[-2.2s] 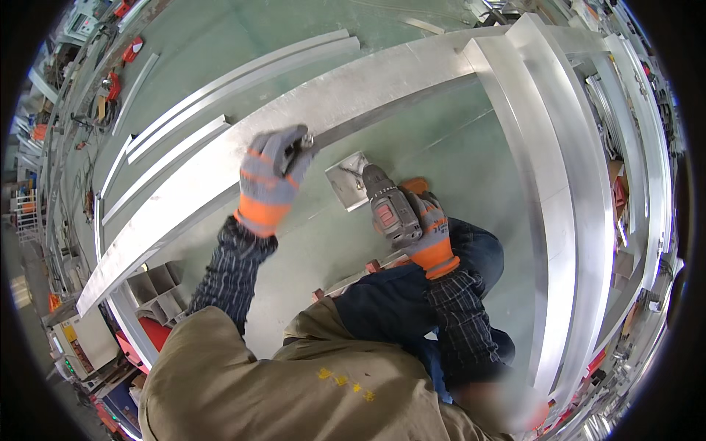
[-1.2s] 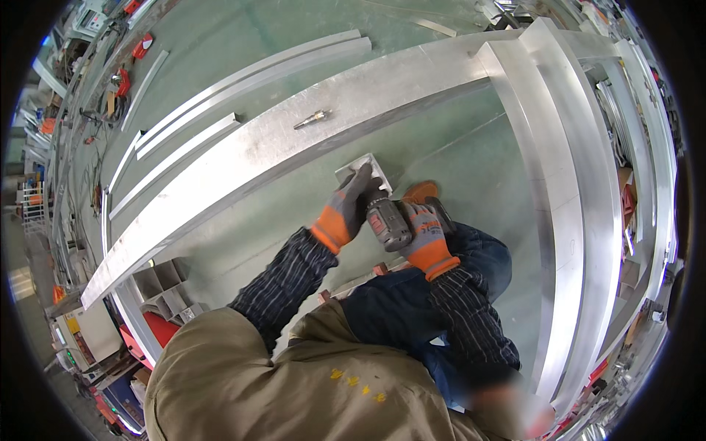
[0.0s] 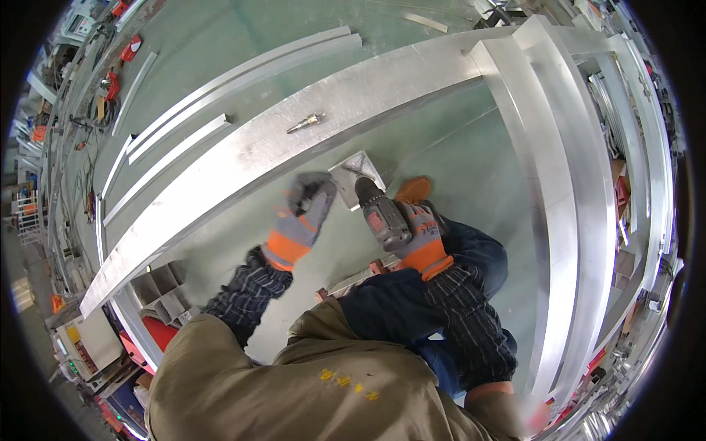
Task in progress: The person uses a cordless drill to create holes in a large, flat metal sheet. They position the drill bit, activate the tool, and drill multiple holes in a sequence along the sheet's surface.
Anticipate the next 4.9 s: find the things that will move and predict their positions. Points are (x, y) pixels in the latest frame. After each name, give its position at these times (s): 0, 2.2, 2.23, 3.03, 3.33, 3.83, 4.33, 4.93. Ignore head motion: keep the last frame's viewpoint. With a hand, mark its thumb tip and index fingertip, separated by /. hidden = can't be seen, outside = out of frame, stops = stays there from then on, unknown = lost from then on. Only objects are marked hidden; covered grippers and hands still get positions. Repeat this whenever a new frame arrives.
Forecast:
dark grey cordless drill: (385, 218) (427, 359) (428, 359) (434, 363) (433, 361) (436, 368) (430, 365) (431, 365)
small metal hole saw bit: (308, 121) (447, 299) (448, 299) (452, 302) (452, 307) (460, 342) (460, 354) (456, 346)
left hand: (333, 193)/(326, 174) (447, 303)/(463, 299) (447, 303)/(463, 299) (445, 302)/(472, 307) (445, 307)/(470, 312) (458, 345)/(476, 353) (460, 363)/(478, 361) (456, 358)/(480, 345)
right hand: (386, 234)/(392, 207) (421, 333)/(435, 321) (421, 333)/(436, 321) (425, 332)/(443, 326) (421, 330)/(441, 319) (417, 330)/(437, 321) (412, 324)/(430, 312) (416, 327)/(433, 311)

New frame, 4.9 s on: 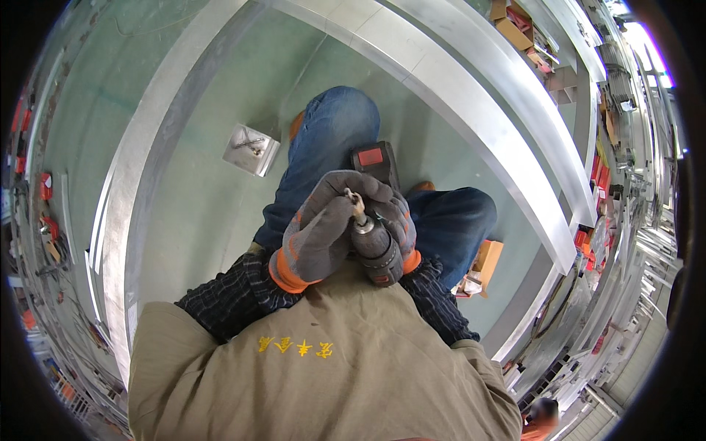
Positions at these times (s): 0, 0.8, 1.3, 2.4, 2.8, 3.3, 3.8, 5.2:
dark grey cordless drill: (377, 250) (368, 249) (358, 245) (511, 172) (532, 110) (508, 79) (508, 79) (574, 109)
small metal hole saw bit: (356, 204) (323, 183) (305, 174) (462, 95) (466, 87) (448, 66) (449, 67) (494, 67)
left hand: (338, 206)/(370, 183) (369, 223)/(363, 170) (354, 214)/(348, 170) (438, 161)/(444, 131) (574, 125)/(565, 83) (546, 98)/(534, 53) (549, 103)/(536, 59) (511, 115)/(502, 43)
right hand: (359, 231)/(363, 206) (358, 227)/(360, 209) (358, 229)/(360, 211) (475, 203)/(480, 168) (518, 168)/(512, 133) (518, 122)/(506, 90) (518, 119)/(511, 93) (561, 145)/(553, 112)

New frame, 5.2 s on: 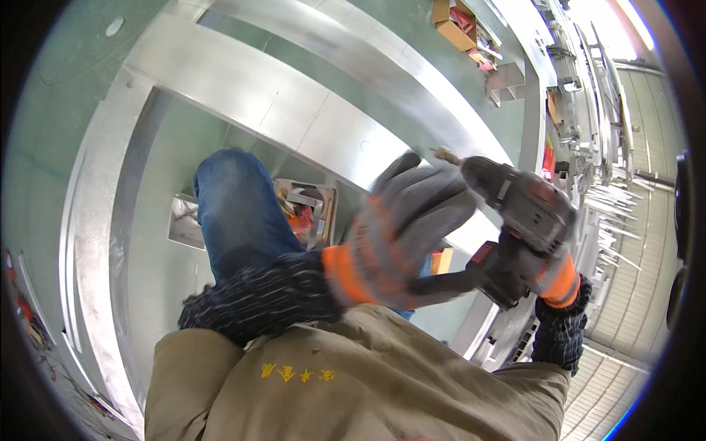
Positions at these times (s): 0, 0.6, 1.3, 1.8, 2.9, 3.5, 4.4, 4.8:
dark grey cordless drill: (529, 213) (492, 184) (403, 256) (370, 241) (366, 222) (361, 214) (370, 228) (372, 219)
small metal hole saw bit: (445, 154) (394, 144) (359, 191) (339, 186) stops
left hand: (465, 275)/(474, 202) (343, 276)/(330, 271) (453, 274)/(431, 211) (417, 243)/(411, 207) (406, 204)/(403, 184) (403, 202)/(400, 182) (417, 211)/(411, 187) (411, 202)/(400, 188)
right hand: (508, 250)/(506, 218) (476, 206)/(468, 165) (385, 308)/(387, 252) (368, 291)/(370, 244) (371, 285)/(376, 255) (373, 275)/(373, 258) (381, 278)/(380, 250) (387, 265)/(384, 237)

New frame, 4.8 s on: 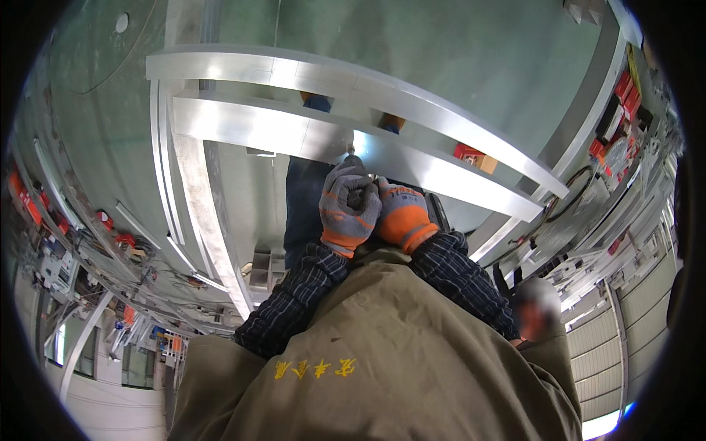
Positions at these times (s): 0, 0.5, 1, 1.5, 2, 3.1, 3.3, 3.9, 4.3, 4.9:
dark grey cordless drill: (356, 187) (357, 186) (366, 185) (368, 181) (363, 182) (374, 179) (367, 182) (377, 179) (372, 182) (375, 185)
left hand: (374, 189)/(366, 181) (371, 187)/(365, 178) (378, 186)/(373, 178) (379, 180)/(372, 171) (372, 178)/(364, 170) (384, 176)/(376, 170) (374, 177)/(367, 172) (387, 176)/(377, 172) stops
right hand: (367, 211)/(378, 186) (373, 205)/(382, 182) (382, 203)/(390, 180) (385, 197)/(391, 173) (384, 196)/(390, 174) (389, 195)/(397, 172) (388, 197)/(395, 174) (393, 193)/(399, 170) (388, 198)/(399, 168) (392, 201)/(401, 176)

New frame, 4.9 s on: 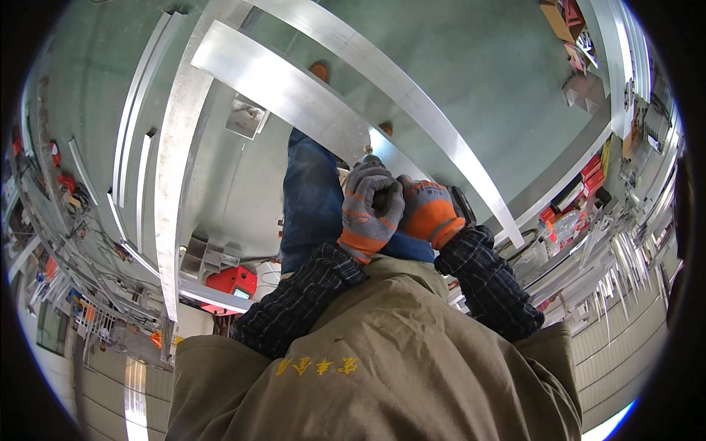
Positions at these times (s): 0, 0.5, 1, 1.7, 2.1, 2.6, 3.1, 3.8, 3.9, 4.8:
dark grey cordless drill: (379, 192) (378, 201) (374, 211) (372, 205) (370, 200) (366, 197) (373, 206) (387, 195) (388, 194) (381, 189)
left hand: (397, 190)/(391, 182) (402, 208)/(396, 200) (397, 242)/(394, 232) (397, 225)/(392, 214) (395, 208)/(391, 198) (388, 197)/(384, 190) (394, 212)/(388, 207) (401, 189)/(392, 185) stops
right hand: (387, 212)/(400, 191) (386, 221)/(398, 190) (384, 229)/(387, 205) (372, 226)/(379, 200) (368, 225)/(378, 202) (369, 222)/(380, 203) (372, 230)/(385, 207) (388, 212)/(398, 187) stops

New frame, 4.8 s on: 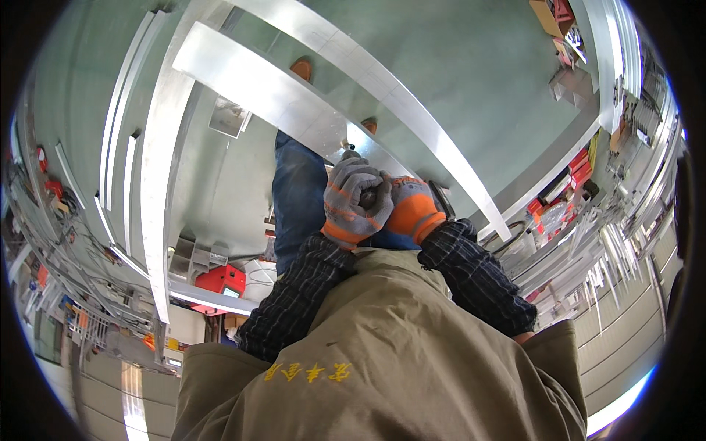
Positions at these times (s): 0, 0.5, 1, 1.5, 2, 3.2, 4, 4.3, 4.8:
dark grey cordless drill: (364, 187) (344, 186) (353, 188) (363, 182) (356, 182) (355, 172) (359, 196) (340, 187) (337, 183)
small metal hole saw bit: (345, 143) (341, 143) (343, 141) (343, 144) (345, 142) hidden (343, 143) (326, 129) (324, 129)
left hand: (381, 184)/(376, 180) (363, 182)/(358, 176) (372, 187)/(367, 182) (382, 178)/(374, 177) (374, 174)/(367, 173) (375, 174)/(367, 170) (382, 211)/(373, 207) (363, 198)/(356, 196) (360, 195)/(352, 191)
right hand: (371, 208)/(381, 186) (362, 204)/(369, 187) (364, 206)/(373, 185) (373, 200)/(381, 179) (375, 199)/(384, 181) (368, 193)/(376, 174) (363, 223)/(369, 188) (346, 212)/(351, 174) (342, 209)/(349, 174)

